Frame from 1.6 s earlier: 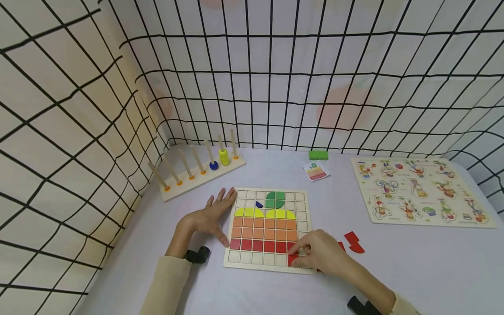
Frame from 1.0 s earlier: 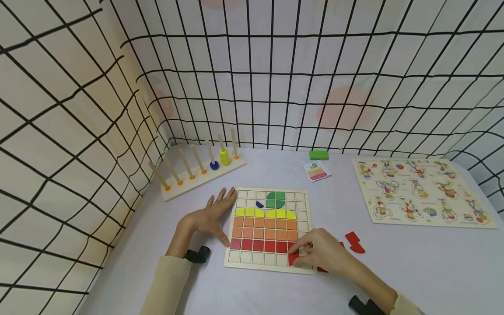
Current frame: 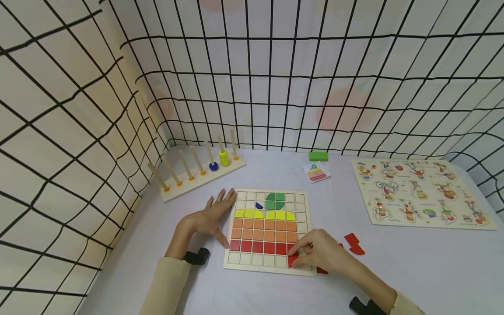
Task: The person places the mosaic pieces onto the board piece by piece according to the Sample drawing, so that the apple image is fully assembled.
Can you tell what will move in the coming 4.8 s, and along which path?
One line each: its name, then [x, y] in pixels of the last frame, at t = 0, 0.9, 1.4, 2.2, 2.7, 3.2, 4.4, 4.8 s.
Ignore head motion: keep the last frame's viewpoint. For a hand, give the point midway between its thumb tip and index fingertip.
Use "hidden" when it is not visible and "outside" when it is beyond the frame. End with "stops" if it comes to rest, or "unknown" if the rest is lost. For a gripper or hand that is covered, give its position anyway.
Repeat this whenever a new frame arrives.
red square tile: [341, 246] [341, 246] [341, 246] [341, 250] [334, 244] [281, 260] stops
right hand: [292, 259] [293, 258] [293, 260] [341, 251] [335, 248] [286, 262] [321, 240] [360, 245]

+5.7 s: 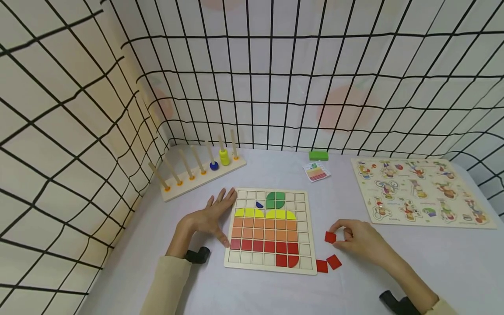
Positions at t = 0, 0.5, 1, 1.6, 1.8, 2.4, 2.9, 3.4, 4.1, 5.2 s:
red square tile: [330, 237] [323, 235] [271, 257] stops
red square tile: [334, 262] [334, 262] [334, 262] [334, 262] [334, 262] [334, 262] [334, 262] [332, 253] [257, 258] [257, 258]
right hand: [335, 238] [324, 238] [276, 258] [273, 259] [272, 259] [315, 245] [335, 261] [337, 254] [266, 259] [272, 252]

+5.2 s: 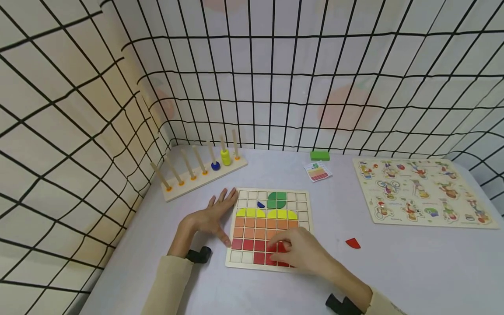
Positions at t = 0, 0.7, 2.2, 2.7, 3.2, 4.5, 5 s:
red square tile: hidden [324, 262] [247, 257] stops
red quarter-circle tile: [353, 243] [353, 243] [353, 243] [353, 243] hidden [253, 251] [237, 255]
right hand: [274, 252] [330, 261] [254, 256] [254, 255] [329, 234] [259, 253] [243, 258]

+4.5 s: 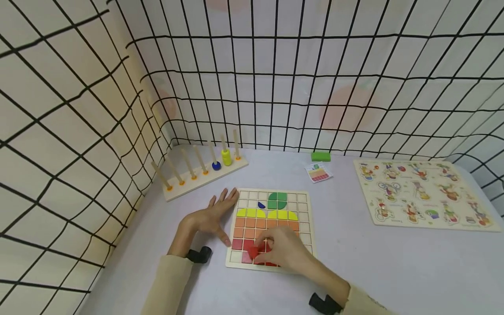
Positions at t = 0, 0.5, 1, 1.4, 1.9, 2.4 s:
red quarter-circle tile: [253, 251] [237, 255] stops
right hand: [259, 253] [243, 258] [239, 257] [239, 254] stops

